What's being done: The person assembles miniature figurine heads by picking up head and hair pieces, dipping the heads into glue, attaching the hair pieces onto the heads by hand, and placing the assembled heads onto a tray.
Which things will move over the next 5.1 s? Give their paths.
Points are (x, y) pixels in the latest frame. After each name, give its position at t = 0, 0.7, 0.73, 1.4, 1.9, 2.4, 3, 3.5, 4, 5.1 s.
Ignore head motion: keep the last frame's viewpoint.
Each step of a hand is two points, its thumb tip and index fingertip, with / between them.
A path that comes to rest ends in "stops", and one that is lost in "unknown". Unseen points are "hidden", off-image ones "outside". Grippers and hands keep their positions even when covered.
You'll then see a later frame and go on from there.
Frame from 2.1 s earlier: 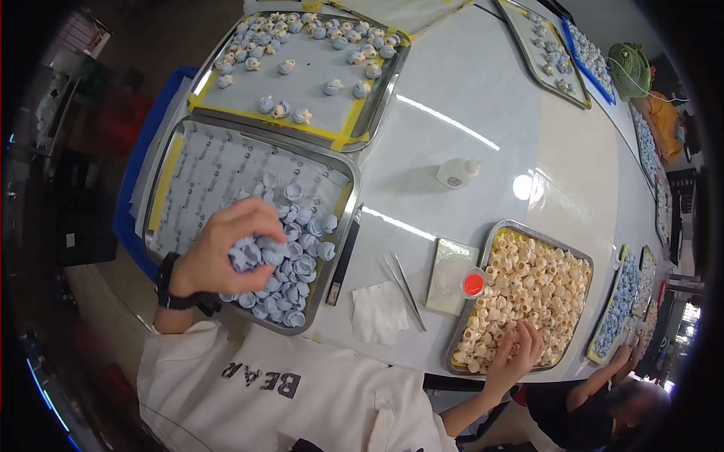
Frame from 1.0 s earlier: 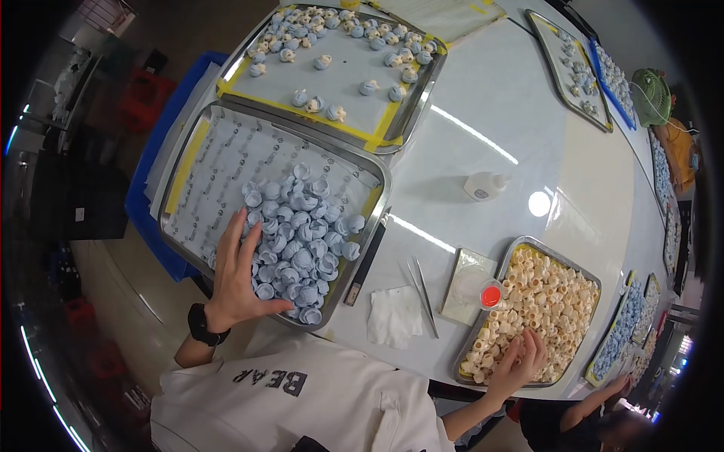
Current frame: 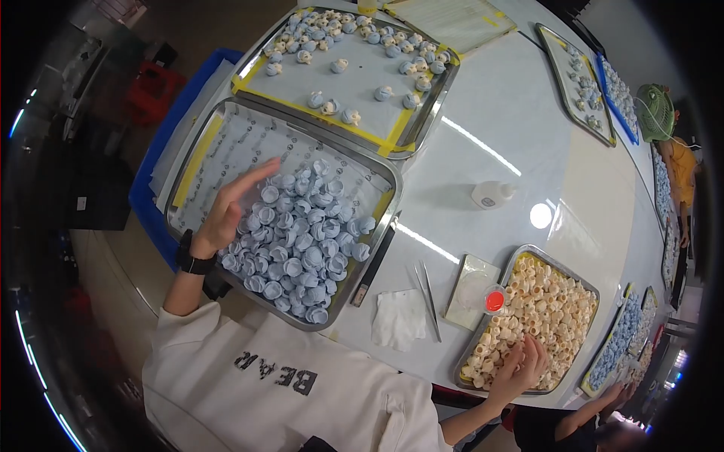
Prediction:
handful of blue hair pieces: hidden hidden hidden (329, 179) (292, 194) (376, 283) (410, 349) (415, 337) (414, 341) (415, 319)
cream figurine head: hidden hidden hidden hidden (517, 349) (496, 373) (451, 346) (461, 345) (466, 354) (493, 347)
left hand: (236, 207)/(272, 164) (302, 210)/(300, 149) (318, 210)/(315, 153) (348, 181)/(342, 175) (314, 153)/(317, 173) (385, 251)/(417, 264) (420, 369)/(432, 357) (436, 355)/(444, 343) (433, 355)/(442, 348) (430, 338)/(446, 322)
right hand: (523, 347)/(529, 339) (522, 350)/(529, 342) (522, 350)/(530, 342) (507, 351)/(527, 335) (511, 351)/(521, 341) (502, 380)/(505, 368) (419, 363)/(430, 334) (418, 375)/(441, 335) (440, 358)/(449, 340) (486, 353)/(506, 332)

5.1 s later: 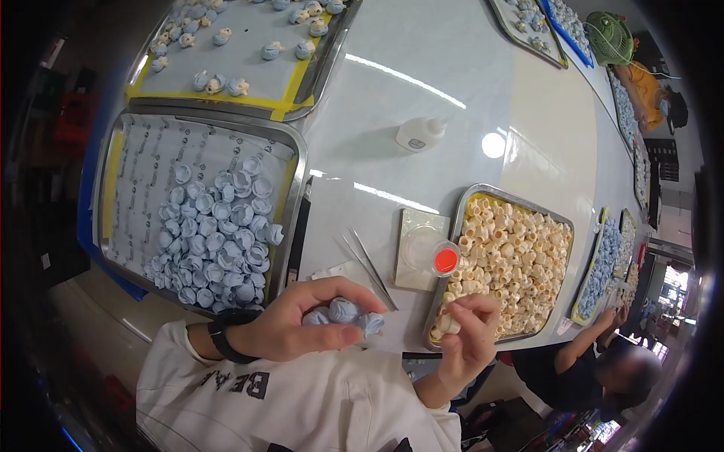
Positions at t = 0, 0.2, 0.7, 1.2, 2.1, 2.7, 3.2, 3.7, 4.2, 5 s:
handful of blue hair pieces: (336, 313) (319, 299) (314, 285) (322, 289) (335, 295) (336, 302) (341, 307) (338, 299) (344, 312) (338, 317)
cream figurine head: (449, 323) (470, 294) (449, 261) (446, 260) (458, 296) (383, 313) (388, 330) (402, 339) (399, 347) (421, 360)
blue hair piece: (371, 324) (361, 308) (352, 297) (360, 301) (371, 302) (372, 307) (379, 321) (404, 326) (397, 339) (420, 343)
left hand: (357, 335)/(379, 308) (342, 321)/(363, 289) (329, 302)/(354, 280) (340, 310)/(365, 282) (360, 319)/(376, 288) (366, 322)/(374, 299) (370, 337)/(379, 305) (371, 327)/(367, 303) (372, 333)/(375, 316) (366, 322)/(387, 324)
right hand: (441, 332)/(463, 302) (462, 305)/(483, 283) (452, 271)/(459, 249) (445, 269)/(457, 250) (440, 296)/(467, 279) (376, 328)/(392, 302) (379, 345)/(394, 299) (381, 344)/(399, 311) (378, 351)/(391, 320) (408, 377)/(430, 326)

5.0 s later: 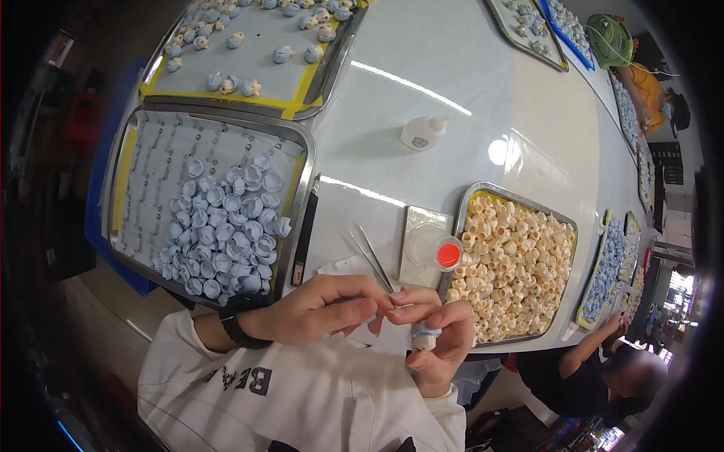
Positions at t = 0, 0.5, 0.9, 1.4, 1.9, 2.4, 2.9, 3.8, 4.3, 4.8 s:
handful of blue hair pieces: (342, 302) (339, 305) (242, 160) (307, 304) (354, 325) (350, 315) (348, 321) (350, 303) (348, 300) (347, 296)
cream figurine head: (423, 341) (427, 335) (373, 224) (307, 95) stops
cream figurine head: hidden hidden hidden (489, 294) (427, 336) (393, 343) (404, 328) (417, 331) (472, 276) (451, 258)
blue hair piece: (423, 330) (427, 329) (374, 217) (308, 90) stops
left hand: (369, 306)/(390, 312) (373, 319)/(383, 315) (279, 168)/(273, 150) (329, 283)/(356, 304) (375, 314)/(388, 324) (374, 283)/(378, 293) (374, 301)/(384, 308) (373, 327)/(386, 309) (374, 326)/(391, 299) (376, 320)/(390, 300)
right hand: (410, 362)/(432, 310) (416, 358)/(413, 315) (494, 308)/(529, 282) (480, 293)/(488, 287) (425, 346)/(440, 320) (380, 348)/(391, 321) (393, 332)/(404, 316) (411, 345)/(417, 315) (456, 283)/(483, 263) (446, 268)/(462, 251)

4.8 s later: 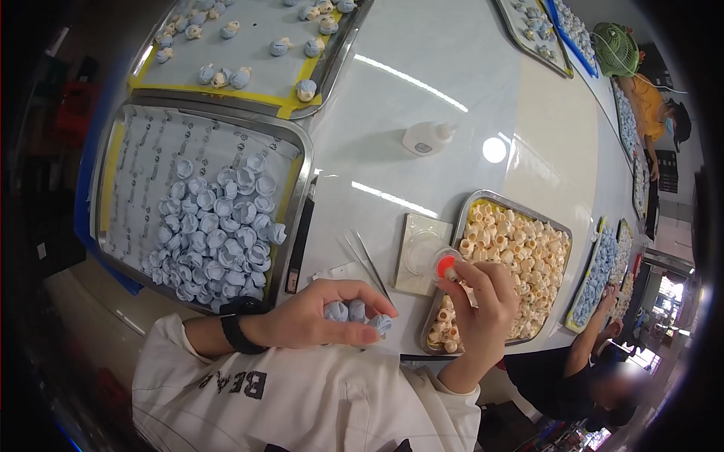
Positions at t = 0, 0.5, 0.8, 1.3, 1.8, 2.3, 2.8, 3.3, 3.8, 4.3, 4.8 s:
handful of blue hair pieces: (346, 312) (345, 306) (344, 305) (343, 309) (343, 313) (347, 319) (350, 325) (350, 337) (341, 328) (231, 149) (343, 325)
cream figurine head: (451, 272) (455, 274) (461, 283) (387, 327) (391, 346) (403, 343) (398, 354) (386, 363) (368, 338) (300, 71) (300, 71)
blue hair piece: (381, 323) (382, 316) (383, 317) (378, 318) (391, 336) (403, 335) (398, 346) (386, 340) (374, 334) (304, 69) (304, 69)
left hand: (376, 339)/(390, 315) (376, 331)/(390, 305) (376, 325)/(384, 307) (378, 334)/(383, 310) (375, 349)/(366, 311) (378, 346)/(382, 322) (379, 354)/(381, 330) (378, 374)/(378, 343) (364, 355)/(371, 327) (275, 155)/(291, 122) (365, 303)/(384, 318)
right hand: (446, 282)/(463, 266) (449, 283)/(466, 270) (445, 291)/(470, 279) (375, 343)/(398, 316) (371, 353)/(385, 311) (388, 349)/(393, 319) (376, 352)/(391, 330) (367, 352)/(384, 341) (364, 359)/(383, 331) (466, 320)/(485, 303) (467, 314)/(478, 303)

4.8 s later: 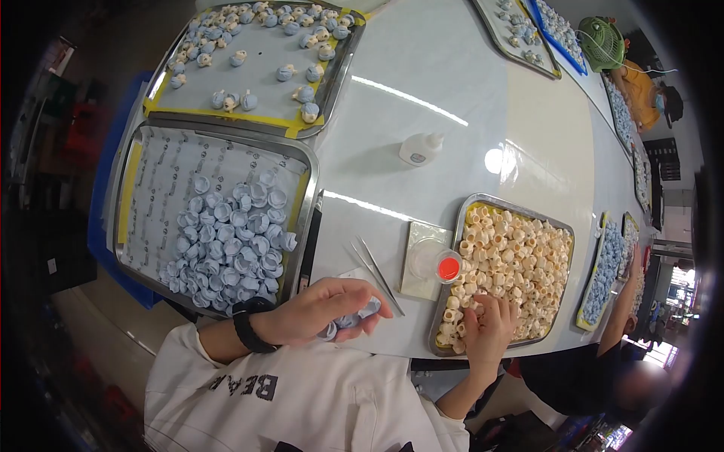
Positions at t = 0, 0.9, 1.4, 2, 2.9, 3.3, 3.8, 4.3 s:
handful of blue hair pieces: (350, 318) (347, 322) (343, 315) (340, 298) (339, 298) (338, 296) (341, 303) (341, 304)
cream figurine head: (477, 308) (405, 324) (409, 321) (471, 297) (448, 265) (455, 274) (426, 321) (390, 318)
blue hair piece: hidden (381, 322) (382, 319) (378, 295) (380, 301) (381, 298) (386, 311) (381, 313)
left hand: (369, 295)/(388, 311) (374, 317)/(395, 314) (375, 319)/(396, 312) (373, 308)/(389, 286) (369, 309)/(389, 282) (368, 312)/(388, 286) (373, 329)/(389, 296) (373, 329)/(379, 307)
right hand: (472, 312)/(482, 300) (392, 336)/(411, 313) (398, 325)/(411, 303) (451, 303)/(483, 288) (450, 275)/(458, 255) (453, 283)/(465, 264) (416, 330)/(437, 305) (385, 333)/(398, 306)

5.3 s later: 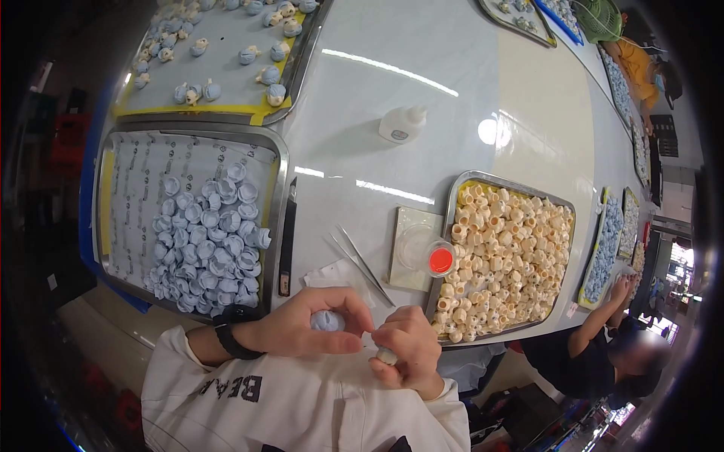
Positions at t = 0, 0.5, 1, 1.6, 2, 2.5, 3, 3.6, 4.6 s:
handful of blue hair pieces: (327, 322) (331, 337) (294, 330) (288, 324) (284, 330) (262, 371) (248, 381) (159, 211) (304, 325)
cream figurine head: (387, 355) (380, 365) (339, 351) (330, 346) (326, 351) (301, 380) (285, 376) (191, 160) (240, 108)
blue hair piece: hidden hidden (340, 339) (333, 332) (328, 337) (303, 369) (285, 368) (191, 146) (240, 103)
glue stand with red cap: (422, 251) (422, 251) (422, 251) (422, 252) (412, 256) (404, 263) (405, 268) (415, 258) (415, 258)
left hand: (358, 347)/(367, 329) (366, 368)/(369, 340) (331, 353)/(338, 329) (323, 345)/(333, 318) (318, 351)/(328, 325) (288, 390)/(304, 364) (268, 390)/(287, 368) (174, 156)/(191, 144) (306, 278)/(326, 303)
right hand: (365, 357)/(376, 335) (363, 356)/(372, 339) (415, 309)/(483, 276) (434, 278)/(462, 231) (424, 277)/(457, 228) (416, 276)/(441, 255) (431, 289)/(448, 248) unknown

